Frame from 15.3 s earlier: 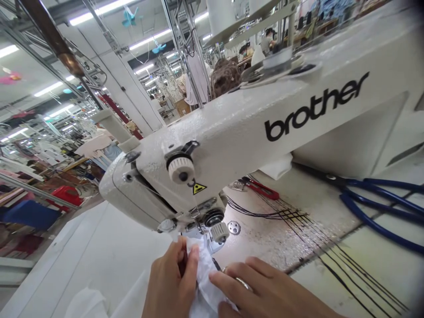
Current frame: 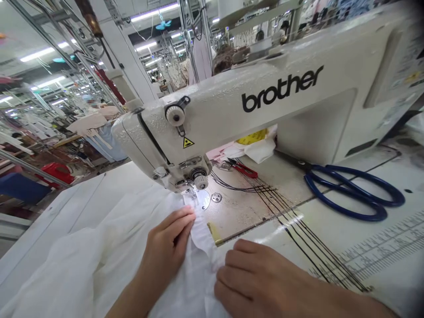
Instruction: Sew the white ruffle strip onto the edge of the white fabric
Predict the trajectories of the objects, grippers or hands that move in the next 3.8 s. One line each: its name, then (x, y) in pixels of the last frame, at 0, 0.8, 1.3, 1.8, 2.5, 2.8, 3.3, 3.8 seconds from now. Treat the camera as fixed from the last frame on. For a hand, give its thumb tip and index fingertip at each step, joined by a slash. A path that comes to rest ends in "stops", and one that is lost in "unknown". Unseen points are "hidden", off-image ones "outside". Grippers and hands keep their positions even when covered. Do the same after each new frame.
white fabric panel: (119, 256) (120, 247) (122, 248) (120, 251) (121, 249) (120, 251) (120, 238) (124, 238)
white ruffle strip: (204, 243) (201, 243) (199, 239) (199, 241) (198, 241) (198, 238) (200, 235) (204, 238)
left hand: (190, 223)/(198, 218) (186, 233)/(198, 225) (185, 217)/(195, 211) (187, 227)/(198, 217) (187, 222)/(196, 220) (186, 219)/(196, 214) (186, 237)/(199, 225) (189, 233)/(200, 222)

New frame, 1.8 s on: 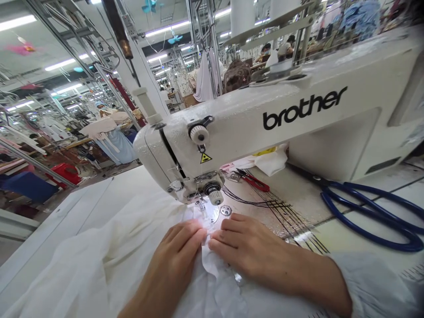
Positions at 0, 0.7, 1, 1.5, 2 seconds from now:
white fabric panel: (129, 265) (130, 262) (129, 264) (130, 251) (133, 251)
left hand: (197, 241)/(208, 232) (197, 236)/(206, 235) (196, 233)/(205, 227) (196, 252)/(210, 240) (198, 248)/(210, 237)
right hand: (216, 250)/(216, 250) (216, 252)/(212, 251) (218, 253)/(221, 252) (234, 297)/(216, 290) (238, 301)/(232, 293)

